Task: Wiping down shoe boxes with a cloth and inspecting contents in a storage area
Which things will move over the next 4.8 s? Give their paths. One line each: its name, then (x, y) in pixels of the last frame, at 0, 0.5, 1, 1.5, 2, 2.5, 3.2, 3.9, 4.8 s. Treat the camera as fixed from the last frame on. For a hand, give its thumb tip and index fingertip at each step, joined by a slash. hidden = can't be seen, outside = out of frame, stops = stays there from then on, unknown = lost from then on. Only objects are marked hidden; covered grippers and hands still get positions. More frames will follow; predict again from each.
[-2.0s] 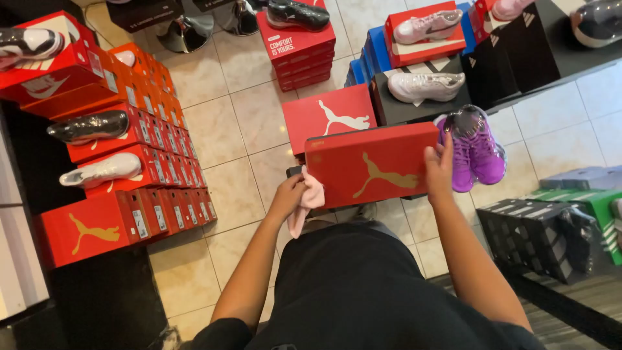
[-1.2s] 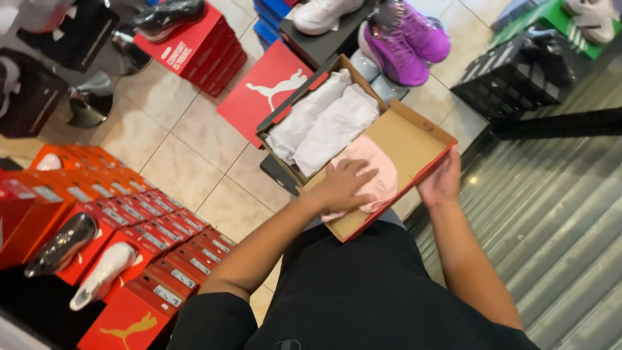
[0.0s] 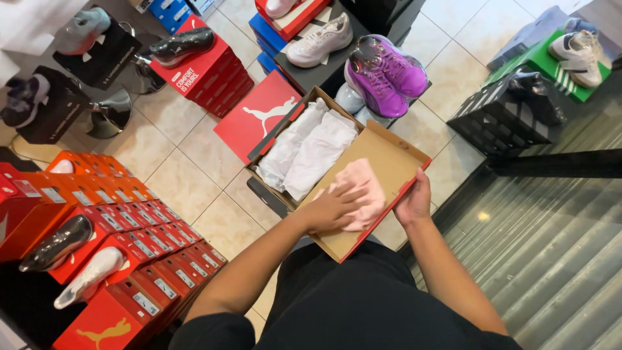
pink cloth: (358, 192) (356, 200) (378, 153) (316, 183) (272, 204) (281, 223) (275, 324) outside outside
red Puma shoe box with gold logo: (332, 167) (336, 167) (335, 167) (328, 167) (315, 150) (318, 162) (276, 239) (160, 349) (144, 336)
left hand: (352, 219)/(367, 204) (353, 230)/(363, 217) (391, 168)/(391, 151) (305, 182)/(306, 172) (267, 201)/(273, 199) (277, 196)/(283, 195) (253, 309)/(248, 297) outside outside
right hand: (421, 171)/(406, 161) (422, 166)/(407, 158) (419, 167)/(405, 156) (408, 157)/(395, 150) (351, 124)/(354, 109) (349, 132)/(355, 127) (297, 186)/(288, 179) (157, 321)/(147, 289) (116, 299)/(120, 288)

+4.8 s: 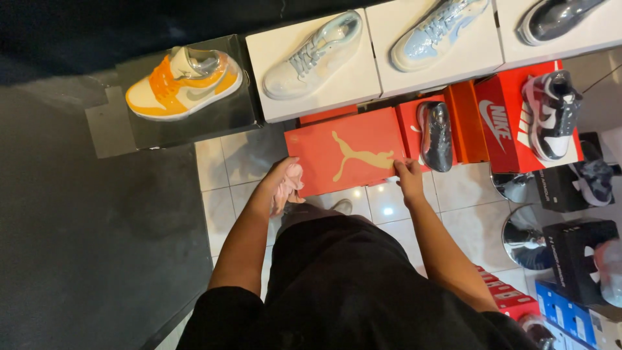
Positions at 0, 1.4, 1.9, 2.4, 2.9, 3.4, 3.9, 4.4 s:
pink cloth: (290, 185) (304, 183) (344, 249) outside outside outside outside outside
red Puma shoe box with gold logo: (346, 152) (385, 127) stops
red Puma shoe box with white logo: outside outside outside outside outside outside outside (429, 346)
left hand: (305, 156)/(296, 168) (300, 166)/(301, 166) (360, 233)/(356, 240) outside outside outside (422, 319)/(400, 323) (440, 318)/(434, 297)
right hand: (396, 159)/(401, 160) (433, 178)/(457, 175) (343, 242)/(360, 230) outside outside outside outside outside

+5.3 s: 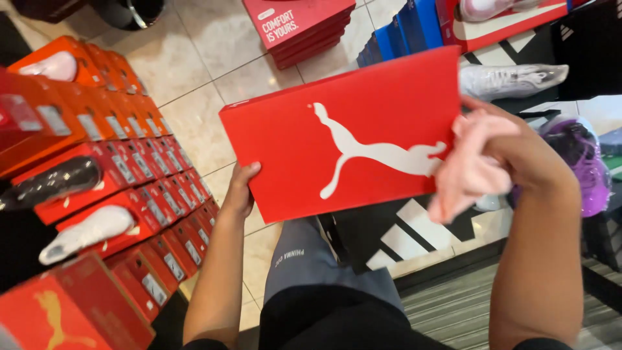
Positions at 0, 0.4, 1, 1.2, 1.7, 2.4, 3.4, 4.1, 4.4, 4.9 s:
pink cloth: (468, 167) (529, 257) (475, 211) (400, 241) (402, 235) (503, 214) (353, 172) (327, 186) (449, 173) (415, 249)
red Puma shoe box with white logo: (345, 134) (430, 239) (432, 240) (437, 244) (429, 236) (438, 239) (428, 236) (422, 234) (426, 238) (430, 241)
left hand: (255, 168)/(261, 153) (348, 254)/(350, 237) (379, 240)/(374, 215) (364, 232)/(338, 215) (347, 227)/(333, 206) (352, 231)/(336, 207) (390, 239)/(379, 212) stops
right hand: (482, 144)/(462, 101) (552, 248)/(529, 207) (430, 223)/(447, 196) (385, 276)/(384, 267) (379, 257)/(375, 242) (475, 241)/(474, 220) (333, 173)/(341, 163) (309, 189)/(308, 168) (431, 175)/(431, 168) (418, 286)/(409, 270)

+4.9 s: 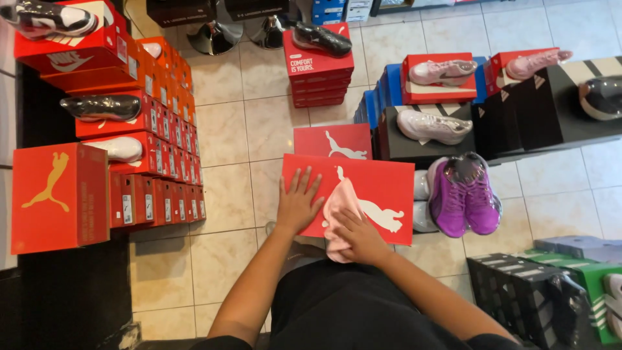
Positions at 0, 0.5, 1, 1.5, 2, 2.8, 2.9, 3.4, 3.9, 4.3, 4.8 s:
pink cloth: (341, 216) (352, 214) (414, 195) (416, 181) (410, 226) (400, 256) (395, 248) (383, 244) (327, 243) (347, 241) (301, 233)
left hand: (323, 198)/(321, 176) (323, 197)/(319, 175) (322, 200)/(320, 178) (321, 200)/(318, 179) (324, 198)/(322, 177) (345, 181)/(337, 163) (345, 181)/(340, 160) (344, 178)/(334, 162) (346, 177)/(335, 161) (343, 175)/(332, 158) (335, 200)/(344, 183)
right hand: (337, 251)/(333, 232) (350, 249)/(339, 227) (425, 173)/(423, 173) (419, 171)/(416, 176) (411, 201)/(408, 202) (426, 244)/(409, 240) (419, 241)/(411, 237) (405, 252)/(401, 240) (350, 253)/(352, 238) (362, 250)/(362, 237) (323, 242)/(320, 258)

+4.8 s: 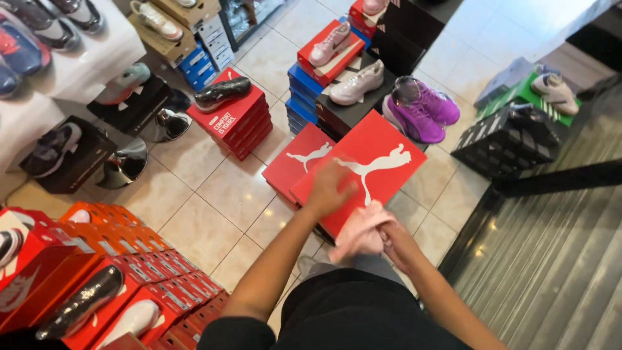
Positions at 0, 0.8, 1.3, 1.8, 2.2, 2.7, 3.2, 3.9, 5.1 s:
pink cloth: (358, 231) (326, 228) (332, 239) (304, 202) (319, 223) (299, 203) (392, 217) (440, 195) (424, 178)
red Puma shoe box with white logo: (362, 171) (359, 171) (358, 171) (360, 172) (360, 175) (370, 170) (403, 178) (389, 182) (384, 178)
left hand: (356, 187)/(350, 170) (314, 218)/(304, 214) (322, 231)/(311, 220) (289, 193)/(289, 187) (295, 208)/(301, 203) (279, 200)/(277, 182) (396, 218)/(395, 204) (443, 222)/(458, 206) (434, 193)/(438, 180)
right hand: (379, 223)/(388, 235) (388, 161)/(392, 121) (386, 160)/(395, 125) (391, 162)/(400, 128) (390, 164)/(395, 130) (406, 145)/(413, 117) (521, 151)/(485, 145) (482, 200)/(470, 189) (471, 205)/(462, 189)

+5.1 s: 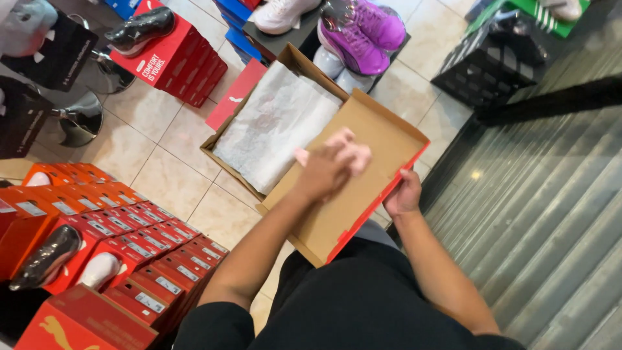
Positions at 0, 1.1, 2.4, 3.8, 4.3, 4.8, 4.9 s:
pink cloth: (342, 154) (323, 199) (213, 207) (245, 321) outside (314, 284) (312, 273)
red Puma shoe box with white logo: (313, 151) (315, 149) (285, 117) (264, 219) (259, 294) (267, 298) (265, 285)
left hand: (353, 169)/(357, 154) (332, 228)/(349, 216) (182, 188)/(210, 188) (228, 294)/(231, 284) outside (299, 297)/(301, 289) (295, 286)/(295, 287)
right hand: (402, 174)/(397, 155) (402, 169)/(400, 149) (362, 78)/(355, 67) (309, 171)/(297, 145) (295, 233)/(286, 223) (280, 271)/(276, 258) (281, 262)/(278, 250)

